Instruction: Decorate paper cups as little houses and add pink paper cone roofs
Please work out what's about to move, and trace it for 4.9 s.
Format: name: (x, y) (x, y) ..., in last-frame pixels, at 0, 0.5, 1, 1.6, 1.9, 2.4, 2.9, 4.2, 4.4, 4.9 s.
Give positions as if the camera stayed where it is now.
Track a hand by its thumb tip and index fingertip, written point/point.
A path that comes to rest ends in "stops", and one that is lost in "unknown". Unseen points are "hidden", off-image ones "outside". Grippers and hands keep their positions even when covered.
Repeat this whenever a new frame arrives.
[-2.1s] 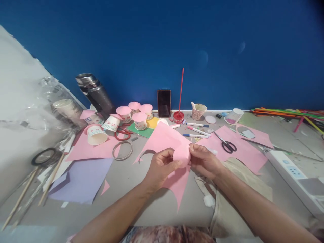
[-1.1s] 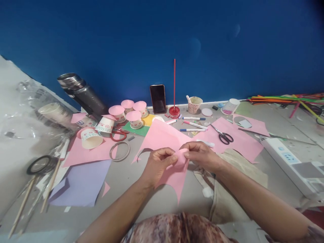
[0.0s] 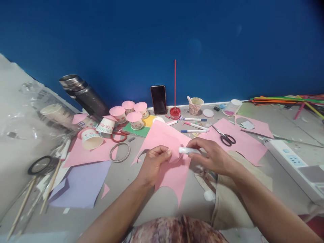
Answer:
pink paper cone roof: (175, 153) (175, 156) (175, 157) (176, 162) (174, 164) (172, 164) (173, 165) (177, 161) (177, 162) (178, 164)
white glue stick: (189, 151) (186, 152) (185, 153) (186, 157) (185, 160) (183, 156) (183, 157) (194, 141) (190, 147) (190, 147)
left hand: (175, 151)/(170, 156) (176, 153)/(172, 159) (178, 154)/(173, 160) (179, 155)/(172, 161) (178, 154)/(172, 161) (174, 150)/(169, 159) (176, 151)/(169, 157) (179, 154)/(171, 160) (180, 155)/(173, 161) (181, 161)/(173, 165)
right hand: (189, 152)/(188, 152) (186, 154)/(184, 152) (186, 155)/(183, 152) (187, 158)/(183, 157) (185, 160)/(182, 161) (184, 156)/(182, 160) (183, 156)/(182, 161) (186, 150)/(187, 150) (181, 155)/(186, 158) (182, 156)/(184, 157)

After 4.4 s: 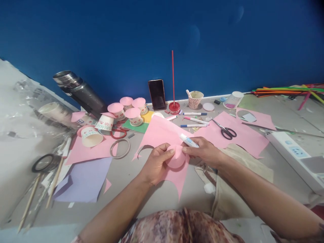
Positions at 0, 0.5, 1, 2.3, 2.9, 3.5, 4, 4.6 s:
pink paper cone roof: (176, 157) (177, 158) (177, 152) (177, 149) (177, 154) (176, 153) (177, 152) (178, 156)
left hand: (179, 150)/(172, 156) (180, 155)/(172, 160) (177, 153)/(172, 159) (172, 146)/(171, 156) (177, 151)/(173, 160) (174, 147)/(170, 158) (180, 153)/(181, 151) (177, 149)/(172, 155)

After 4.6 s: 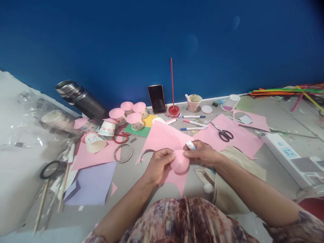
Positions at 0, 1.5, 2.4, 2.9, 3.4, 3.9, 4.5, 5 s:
pink paper cone roof: (180, 161) (181, 149) (178, 149) (179, 159) (168, 152) (170, 154) (174, 157) (174, 156)
white glue stick: (191, 146) (196, 138) (193, 144) (188, 148) (193, 139) (183, 151) (177, 153) (175, 153)
left hand: (179, 155)/(173, 160) (171, 148)/(172, 154) (171, 149)/(168, 139) (169, 144)/(181, 146) (156, 138)/(174, 141) (163, 141)/(176, 142) (163, 152)/(176, 141) (156, 140)/(174, 139)
right hand: (183, 156)/(189, 155) (188, 145)/(193, 148) (183, 152)/(189, 152) (187, 150)/(177, 149) (188, 140)/(187, 137) (179, 153)/(177, 149) (176, 156)/(174, 151) (177, 157)/(174, 154)

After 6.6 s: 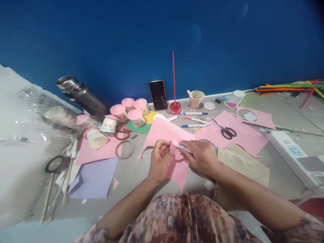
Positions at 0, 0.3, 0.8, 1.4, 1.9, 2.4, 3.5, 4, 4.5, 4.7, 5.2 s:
pink paper cone roof: (176, 150) (175, 153) (178, 153) (178, 152) (178, 150) (177, 144) (178, 146) (179, 146) (179, 147) (180, 147) (182, 146)
left hand: (175, 149)/(171, 146) (172, 145)/(171, 147) (174, 147)/(172, 151) (172, 146)/(174, 153) (171, 146)/(173, 153) (174, 146)/(176, 151) (176, 146)/(177, 146) (179, 149)/(183, 151) (172, 145)/(177, 143) (175, 150)/(181, 146) (174, 146)/(179, 147)

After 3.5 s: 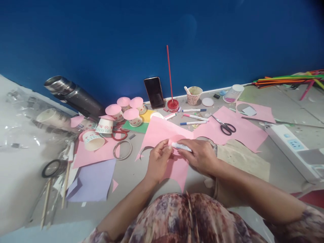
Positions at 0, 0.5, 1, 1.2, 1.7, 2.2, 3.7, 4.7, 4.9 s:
pink paper cone roof: (175, 146) (176, 146) (176, 147) (177, 147) (177, 146) (177, 148) (169, 159) stops
white glue stick: (181, 146) (181, 147) (181, 148) (182, 147) (183, 145) (182, 147) (198, 120) (194, 123) (193, 122)
large pink sheet with round cutouts: (167, 144) (167, 144) (167, 144) (167, 144) (167, 144) (167, 144) (170, 149) (170, 163) (170, 163)
left hand: (174, 145)/(176, 145) (177, 148)/(182, 150) (169, 144)/(176, 142) (174, 149)/(179, 144) (172, 145)/(177, 146) (171, 145)/(172, 150) (160, 143)/(163, 141) (159, 122)/(152, 108) (158, 122)/(152, 109)
right hand: (178, 148)/(177, 145) (178, 149)/(176, 144) (178, 149)/(177, 146) (178, 149)/(177, 144) (179, 147)/(178, 144) (178, 150)/(178, 145) (202, 119)/(196, 120) (196, 124)/(194, 128) (196, 124)/(194, 128)

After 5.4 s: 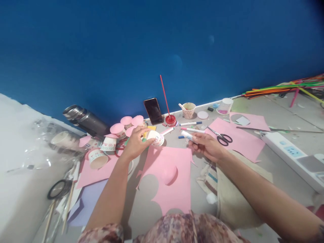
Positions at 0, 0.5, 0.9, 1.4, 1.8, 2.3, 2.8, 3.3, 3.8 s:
white glue stick: (188, 136) (190, 137) (188, 139) (189, 141) (181, 140) (167, 130) (159, 132) (156, 137) (168, 138)
white printed paper cup: (155, 139) (167, 150) (166, 150) stops
left hand: (155, 138)/(153, 131) (162, 149)/(168, 140) (165, 150)/(169, 141) (167, 153)/(165, 134) (168, 151)/(163, 143) (167, 152)/(160, 138) (168, 152)/(155, 134) (167, 152)/(155, 134) (168, 153)/(160, 136)
right hand: (191, 137)/(191, 141) (191, 139)/(191, 140) (188, 143)/(188, 142) (187, 144)/(186, 142) (179, 142)/(179, 141) (163, 133)/(167, 136) (157, 136)/(158, 137) (154, 141)/(155, 142) (167, 142)/(164, 142)

